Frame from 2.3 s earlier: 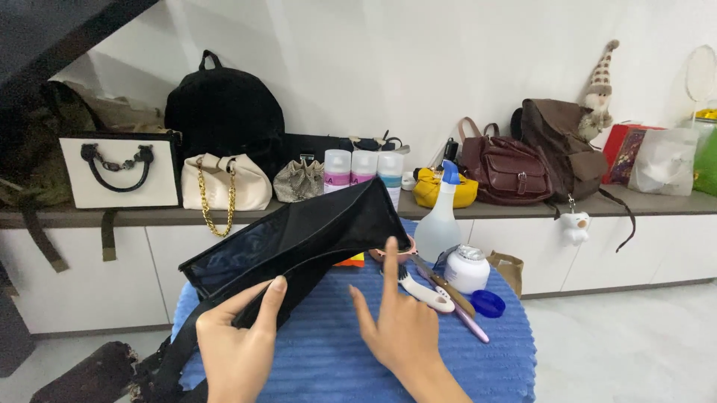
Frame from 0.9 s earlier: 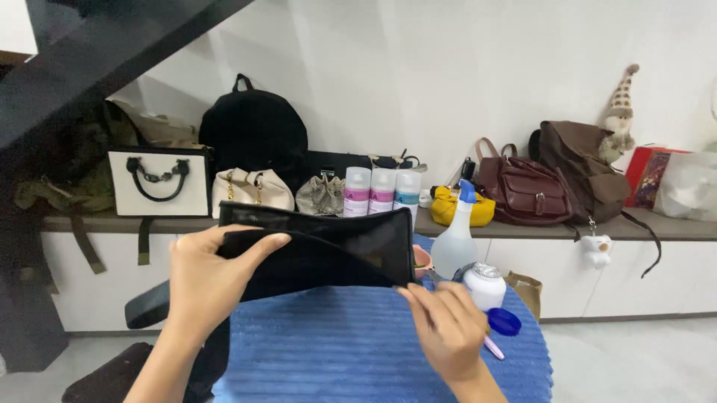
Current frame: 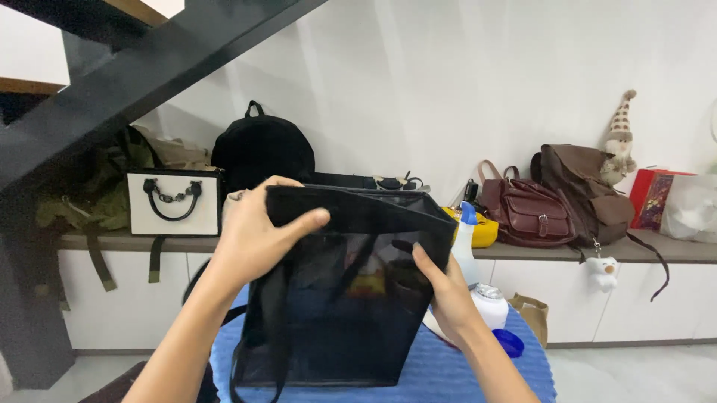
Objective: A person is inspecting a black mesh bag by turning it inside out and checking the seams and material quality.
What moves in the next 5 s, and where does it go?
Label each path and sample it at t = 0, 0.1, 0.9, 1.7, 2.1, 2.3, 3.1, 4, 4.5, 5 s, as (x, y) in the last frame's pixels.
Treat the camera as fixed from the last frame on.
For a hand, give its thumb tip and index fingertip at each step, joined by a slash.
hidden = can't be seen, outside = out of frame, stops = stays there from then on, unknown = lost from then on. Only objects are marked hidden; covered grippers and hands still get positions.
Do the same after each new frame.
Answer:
black mesh tote bag: (342, 289) (338, 289) (328, 304) (337, 298) (340, 292) (340, 294) stops
left hand: (322, 212)/(305, 197) (313, 232)/(289, 197) (398, 232)/(411, 222) (410, 236)/(403, 243) (408, 236)/(402, 251) (412, 242)/(404, 254) (412, 249)/(399, 262) (408, 244)/(397, 258) (407, 242)/(396, 263) (404, 240)/(395, 261)
right hand: (416, 247)/(414, 230) (415, 243)/(417, 222) (406, 367)/(403, 384) (496, 308)/(494, 294) (504, 304)/(502, 283) (472, 288)/(468, 258) (442, 303)/(425, 262) (440, 297)/(420, 258) (447, 292)/(428, 243) (438, 296)/(417, 256)

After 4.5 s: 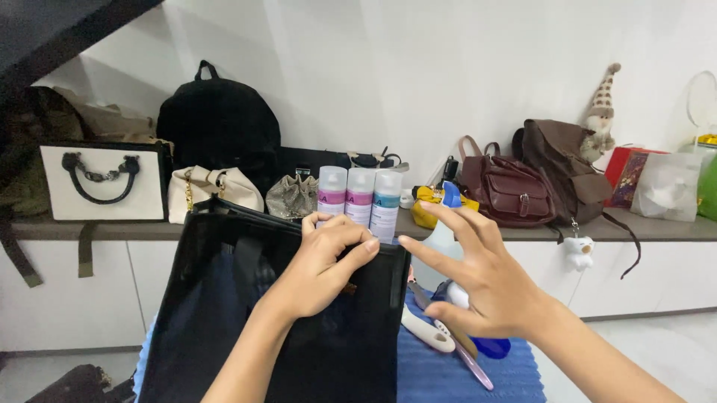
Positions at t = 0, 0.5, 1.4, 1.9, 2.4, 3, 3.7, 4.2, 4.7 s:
left hand: (376, 240)/(362, 266) (372, 237)/(360, 263) (366, 235)/(348, 260) (365, 238)/(357, 258) (384, 256)/(384, 271) (377, 244)/(361, 275) (371, 243)/(363, 268) (372, 244)/(361, 269) (360, 234)/(360, 251)
right hand: (427, 308)/(403, 241) (415, 315)/(389, 259) (399, 318)/(378, 261) (393, 317)/(384, 249) (402, 330)/(389, 263) (399, 342)/(378, 276) (393, 338)/(379, 266) (401, 370)/(380, 301) (446, 325)/(437, 288)

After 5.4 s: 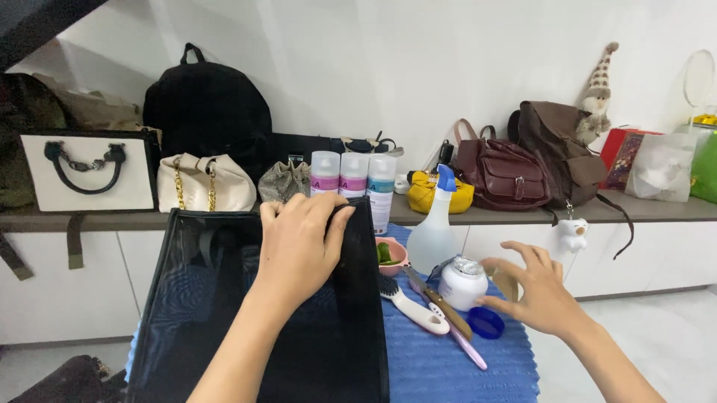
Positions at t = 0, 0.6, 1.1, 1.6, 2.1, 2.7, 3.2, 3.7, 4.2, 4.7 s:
left hand: (348, 211)/(346, 207) (351, 213)/(354, 222) (354, 213)/(354, 227) (354, 214)/(354, 227) (355, 216)/(355, 228) (354, 220)/(355, 231) (345, 214)/(350, 222) (342, 214)/(347, 221) (344, 216)/(345, 227) (346, 217)/(349, 232)
right hand: (477, 302)/(478, 268) (400, 279)/(375, 264) (394, 287)/(365, 272) (395, 288)/(360, 273) (408, 294)/(361, 279) (413, 306)/(360, 289) (396, 318)/(364, 253) (375, 323)/(354, 254) (381, 323)/(351, 267) (392, 359)/(362, 307)

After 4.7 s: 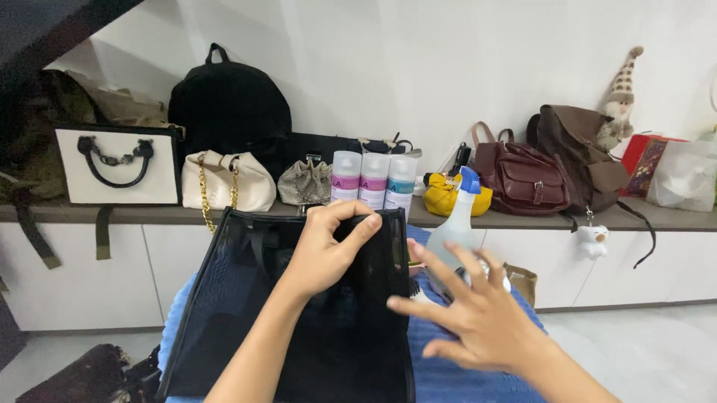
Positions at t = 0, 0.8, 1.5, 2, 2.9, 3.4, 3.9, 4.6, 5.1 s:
black mesh tote bag: (297, 302) (298, 306) (301, 307) (301, 311) (297, 315) (299, 313) (299, 318) stops
left hand: (379, 216)/(380, 230) (374, 214)/(376, 222) (373, 212)/(376, 226) (373, 217)/(374, 224) (375, 220)/(373, 234) (377, 221)/(376, 232) (379, 226)/(379, 235) (385, 235)/(381, 246) (380, 233)/(378, 244)
right hand: (422, 357)/(391, 305) (495, 296)/(495, 270) (497, 296)/(500, 278) (443, 341)/(427, 317) (438, 382)/(403, 370) (447, 370)/(395, 353) (441, 398)/(391, 381) outside/(392, 401) outside

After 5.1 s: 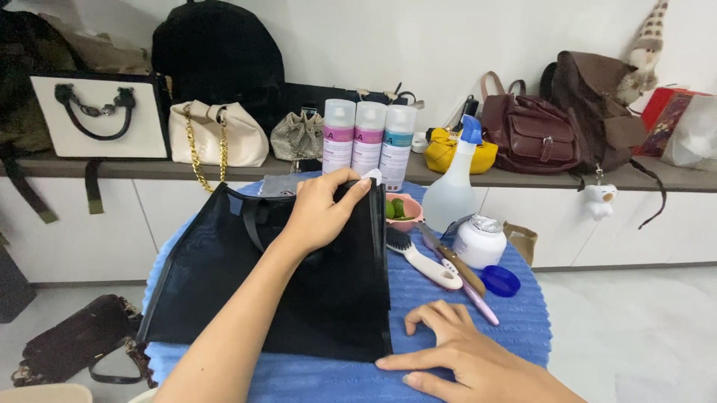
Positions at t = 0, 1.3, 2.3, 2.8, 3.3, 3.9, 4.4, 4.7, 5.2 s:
black mesh tote bag: (280, 271) (280, 270) (280, 268) (340, 207) (325, 254) (303, 253) (352, 264) (346, 264) (337, 239)
left hand: (368, 181)/(367, 194) (347, 167)/(355, 187) (342, 161)/(329, 188) (339, 109)/(330, 177) (237, 176)/(248, 241) (195, 188)/(214, 260) (349, 145)/(349, 204) (389, 301)/(330, 204) (347, 358)/(334, 321)
right hand: (404, 372)/(375, 363) (385, 249)/(359, 215) (420, 373)/(391, 373) (398, 261)/(387, 244) (411, 312)/(413, 283) outside/(350, 333) outside/(369, 376) outside/(370, 375) (474, 298)/(475, 287)

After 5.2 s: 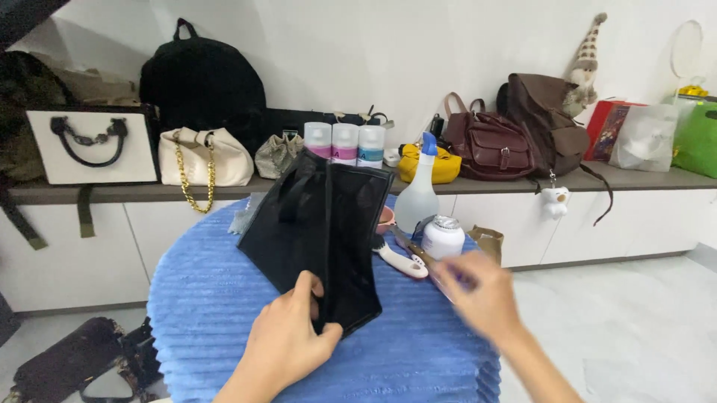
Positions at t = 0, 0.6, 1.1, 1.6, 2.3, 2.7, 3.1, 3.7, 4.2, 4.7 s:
black mesh tote bag: (319, 233) (309, 233) (242, 197) (227, 259) (247, 234) (299, 218) (292, 212) (286, 214) stops
left hand: (331, 327)/(319, 301) (302, 298)/(285, 317) (277, 276)/(265, 298) (304, 267)/(297, 234) (282, 324)/(273, 288) (321, 198)/(292, 145) (345, 254)/(312, 182) (310, 237)/(301, 253) stops
right hand: (431, 274)/(433, 266) (447, 241)/(452, 225) (449, 243)/(454, 217) (346, 274)/(360, 232) (347, 259)/(359, 205) (341, 283)/(361, 207) (342, 269)/(362, 214) (355, 307)/(361, 290) (321, 359)/(314, 322) (318, 356)/(321, 309)

